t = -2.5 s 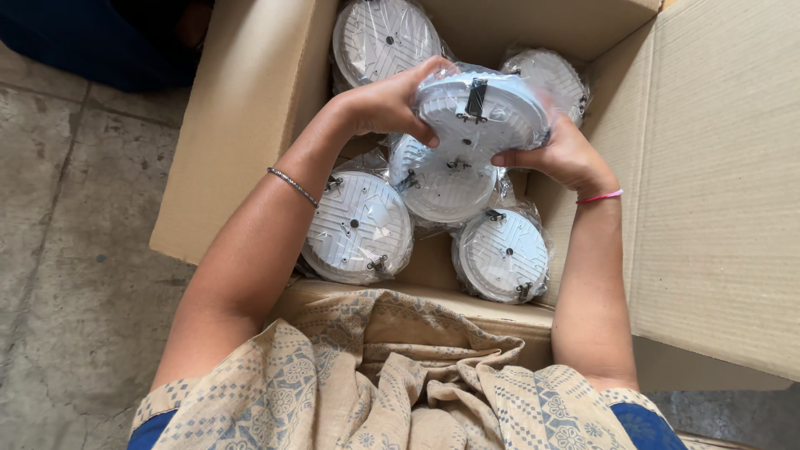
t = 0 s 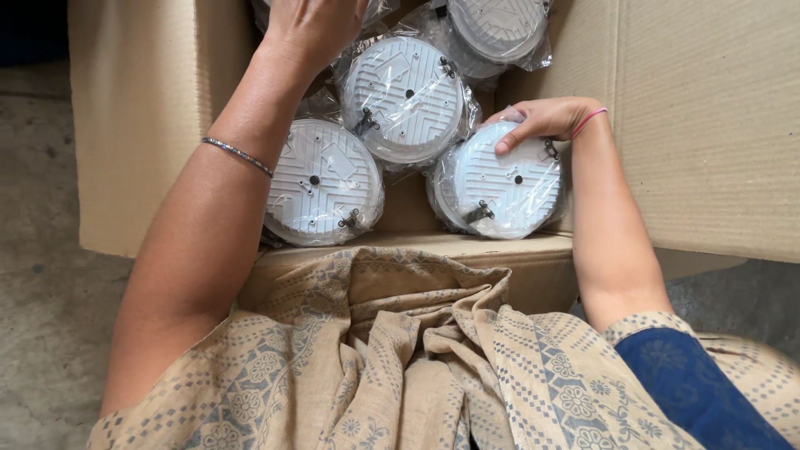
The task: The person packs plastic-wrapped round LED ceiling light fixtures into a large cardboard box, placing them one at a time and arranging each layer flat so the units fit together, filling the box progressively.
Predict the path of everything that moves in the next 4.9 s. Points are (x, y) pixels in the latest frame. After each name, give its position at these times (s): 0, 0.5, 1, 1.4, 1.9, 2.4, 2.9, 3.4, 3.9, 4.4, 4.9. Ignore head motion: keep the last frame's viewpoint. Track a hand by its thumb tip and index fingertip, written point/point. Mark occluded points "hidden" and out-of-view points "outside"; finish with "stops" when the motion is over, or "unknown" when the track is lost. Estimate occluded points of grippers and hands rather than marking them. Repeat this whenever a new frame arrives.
plastic-wrapped round LED light: (508, 179) (497, 183) (501, 182) (541, 123) (498, 98) (491, 105) (478, 94) (488, 107) stops
plastic-wrapped round LED light: hidden hidden hidden hidden hidden hidden hidden hidden outside outside (482, 21)
plastic-wrapped round LED light: (404, 99) (404, 99) (404, 99) (411, 104) (409, 104) (408, 103) (409, 101) (405, 100) (405, 99) (392, 114) (392, 114)
right hand: (498, 155)/(476, 142) (499, 191)/(477, 126) (494, 179)/(483, 146) (550, 138)/(554, 85) (494, 110)/(501, 51) (476, 120)/(483, 73) (499, 100)/(512, 51) (440, 72)/(455, 73) outside (537, 17)/outside (521, 46)/(521, 1)

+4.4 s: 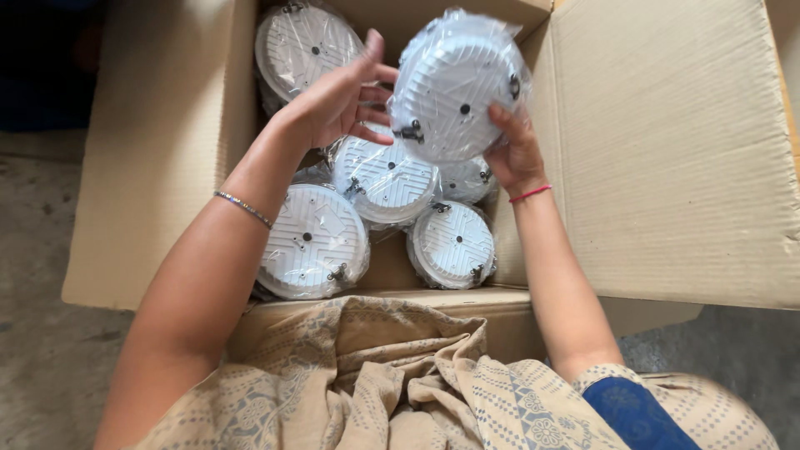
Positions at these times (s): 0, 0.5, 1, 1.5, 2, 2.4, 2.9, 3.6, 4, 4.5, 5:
plastic-wrapped round LED light: (459, 90) (454, 111) (434, 99) (405, 103) (387, 117) (432, 142) (474, 239) (470, 243) (465, 238) stops
plastic-wrapped round LED light: hidden hidden hidden hidden hidden hidden hidden hidden (364, 13) outside (438, 103)
left hand: (376, 49)/(399, 85) (401, 99)/(399, 99) (371, 46)/(400, 85) (386, 84)/(391, 19) (389, 69)/(398, 22) (393, 107)/(399, 137) (400, 125)/(390, 125) (396, 133)/(385, 126) (337, 52)/(347, 48) (312, 21)/(342, 33) (390, 106)/(383, 60)
right hand: (496, 109)/(489, 76) (485, 129)/(483, 96) (451, 142)/(485, 90) (426, 158)/(420, 156) (427, 164)/(421, 155) (459, 164)/(477, 112) (473, 213)/(458, 204) (480, 233)/(473, 180) (462, 89)/(467, 55) outside (479, 110)/(466, 91)

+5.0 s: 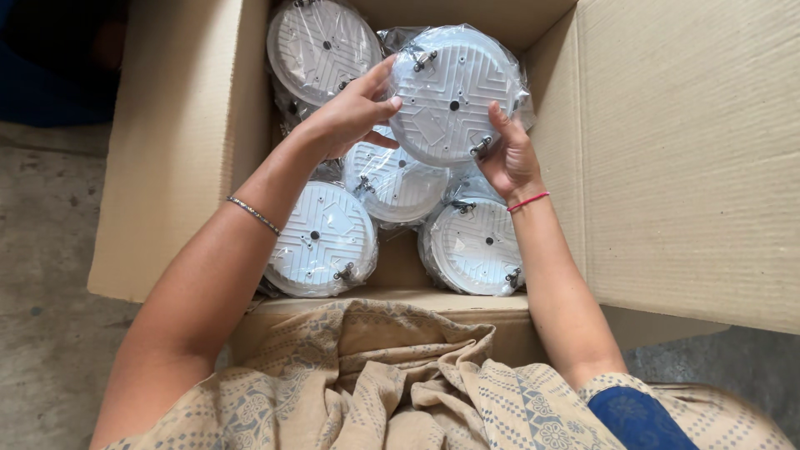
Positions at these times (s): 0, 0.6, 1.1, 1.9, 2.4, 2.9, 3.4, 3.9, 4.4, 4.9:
plastic-wrapped round LED light: (455, 98) (454, 96) (455, 94) (457, 223) (430, 249) (422, 243) (424, 243) (416, 248) (404, 249) (407, 253)
plastic-wrapped round LED light: (396, 175) (396, 175) (396, 175) (396, 175) (397, 165) (403, 159) (403, 151) stops
left hand: (404, 101)/(398, 54) (405, 116)/(405, 48) (406, 111)/(404, 49) (409, 100)/(396, 103) (410, 158)/(366, 120) (407, 141)/(370, 113) (406, 132)/(368, 108) (408, 131)/(369, 95) (400, 133)/(363, 105) (397, 138)/(360, 109)
right hand: (496, 106)/(484, 85) (493, 113)/(484, 86) (494, 111)/(483, 87) (445, 220)/(456, 158) (407, 245)/(424, 197) (407, 242)/(428, 189) (409, 240)/(431, 191) (408, 253)/(428, 209) (390, 245)/(410, 208) (402, 235)/(430, 221)

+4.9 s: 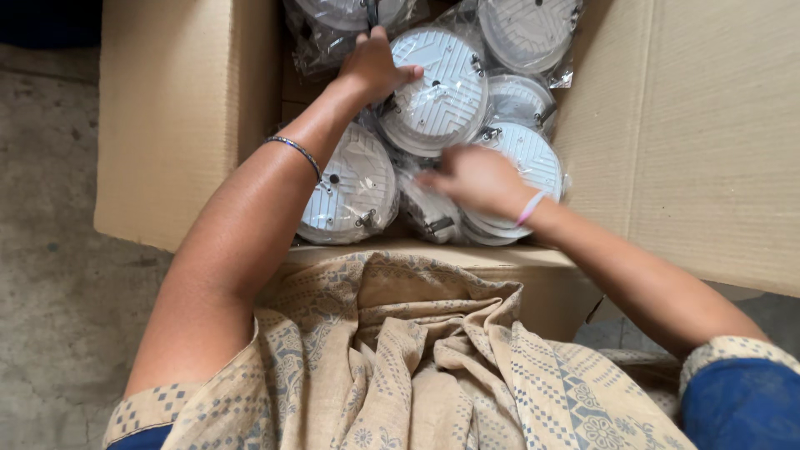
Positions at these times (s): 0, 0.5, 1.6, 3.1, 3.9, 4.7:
plastic-wrapped round LED light: (522, 169) (511, 198) stops
plastic-wrapped round LED light: hidden hidden outside (500, 2) outside outside
plastic-wrapped round LED light: (434, 89) (431, 90) (435, 95) (425, 102) (425, 102) (432, 113)
left hand: (420, 73)/(379, 38) (419, 72)/(376, 29) (434, 68)/(394, 44) (441, 53)/outside (434, 35)/outside (435, 128)/(425, 52)
right hand: (423, 183)/(453, 169) (468, 197)/(487, 131) outside (509, 52)/outside outside (416, 2)/outside

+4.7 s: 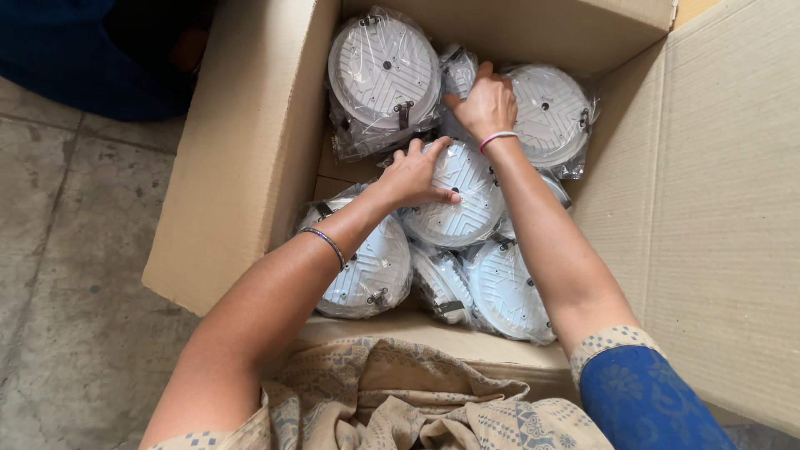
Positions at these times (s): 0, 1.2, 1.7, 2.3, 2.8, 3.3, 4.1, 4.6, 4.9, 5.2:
plastic-wrapped round LED light: (459, 80) (468, 103) stops
plastic-wrapped round LED light: hidden hidden hidden outside (515, 49) (504, 83) (500, 84) (523, 77) (430, 99) (394, 134)
left hand: (455, 206)/(452, 139) (459, 205)/(451, 137) (456, 203)/(446, 136) (466, 158)/(451, 113) (409, 40)/(440, 44) (459, 109)/(451, 45) (457, 109)/(443, 47) (446, 56)/(434, 20) (379, 20)/(352, 7) (395, 29)/(374, 15)
right hand: (447, 97)/(482, 75) (485, 62)/(517, 35) (501, 134)/(537, 77) outside (534, 104)/(547, 69) (515, 130)/(531, 95) (512, 130)/(528, 92) (541, 112)/(561, 67) (446, 128)/(479, 87) (380, 154)/(419, 110)

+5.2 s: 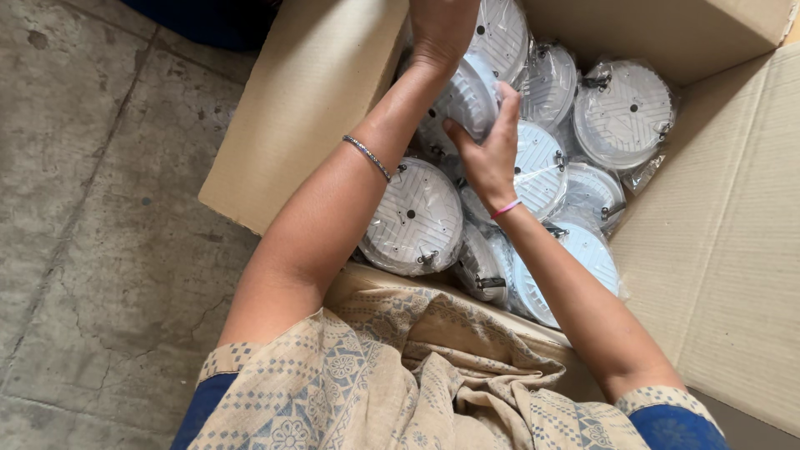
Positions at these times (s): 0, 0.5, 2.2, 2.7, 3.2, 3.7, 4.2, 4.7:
plastic-wrapped round LED light: (460, 105) (442, 110) (412, 112) (405, 118) (428, 134) (438, 138) (437, 145) (406, 98)
plastic-wrapped round LED light: (528, 171) (528, 171) (528, 171) (528, 171) (506, 182) stops
right hand: (442, 123)/(492, 84) (430, 129)/(464, 84) (399, 104)/(424, 80) (393, 108)/(413, 82) (452, 129)/(459, 126) (468, 150)/(469, 143) (458, 155)/(462, 143) (451, 152)/(460, 132)

